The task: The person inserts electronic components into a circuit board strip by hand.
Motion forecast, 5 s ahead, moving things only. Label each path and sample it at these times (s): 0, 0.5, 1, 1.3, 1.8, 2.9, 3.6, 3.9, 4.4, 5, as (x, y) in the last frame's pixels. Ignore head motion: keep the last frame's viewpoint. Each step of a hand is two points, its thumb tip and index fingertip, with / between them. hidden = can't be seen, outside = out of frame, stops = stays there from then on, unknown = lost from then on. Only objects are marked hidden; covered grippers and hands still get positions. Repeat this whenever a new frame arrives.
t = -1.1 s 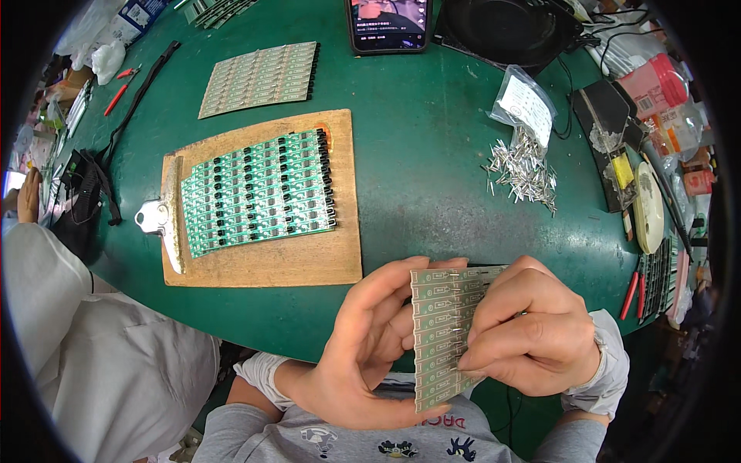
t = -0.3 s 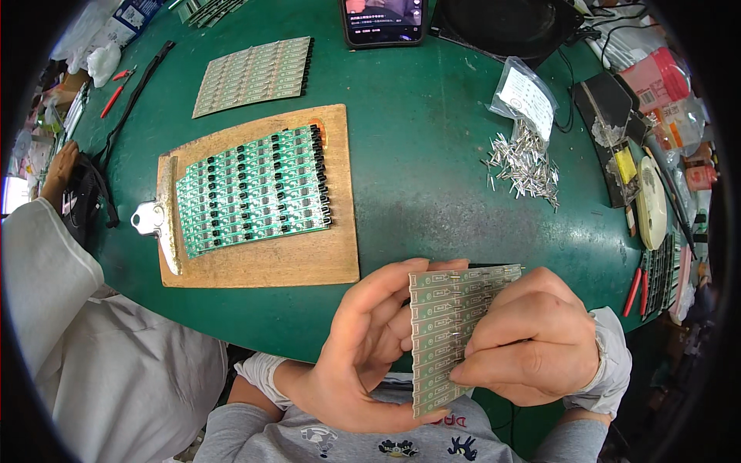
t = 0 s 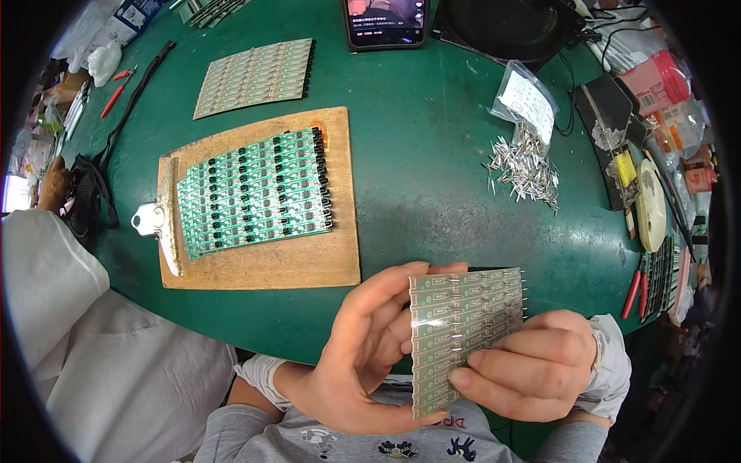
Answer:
left hand: (442, 436)/(412, 254) (438, 419)/(426, 257) stops
right hand: (491, 378)/(468, 378) (507, 200)/(510, 186) (508, 187)/(508, 179) (518, 261)/(515, 252) (462, 393)/(465, 377) (484, 387)/(470, 383) (512, 319)/(503, 307) (521, 195)/(514, 179) (525, 202)/(524, 197) (470, 392)/(461, 386)

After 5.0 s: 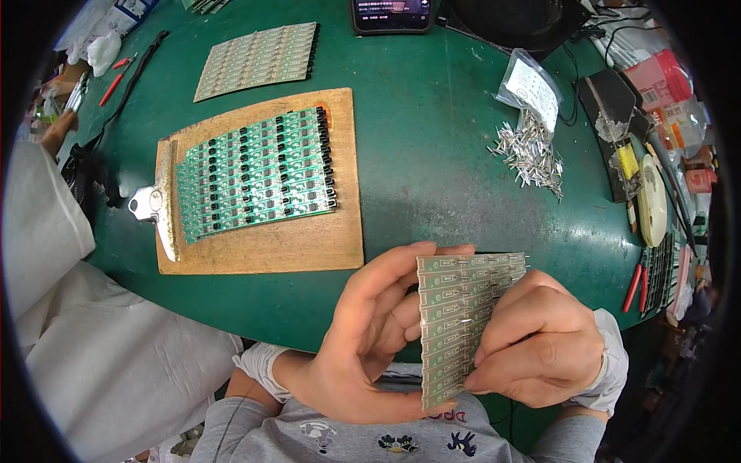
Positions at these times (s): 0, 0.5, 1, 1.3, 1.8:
gray-green circuit board panel: (469, 324) (467, 324) (468, 324) (466, 323) (446, 328)
left hand: (443, 408)/(429, 237) (443, 408)/(427, 238) (444, 409)/(427, 238) (445, 409)/(421, 236) (420, 419)/(383, 232)
right hand: (476, 381)/(469, 374) (475, 381)/(470, 374) (476, 387)/(471, 377) (484, 387)/(468, 382) (475, 393)/(469, 275)

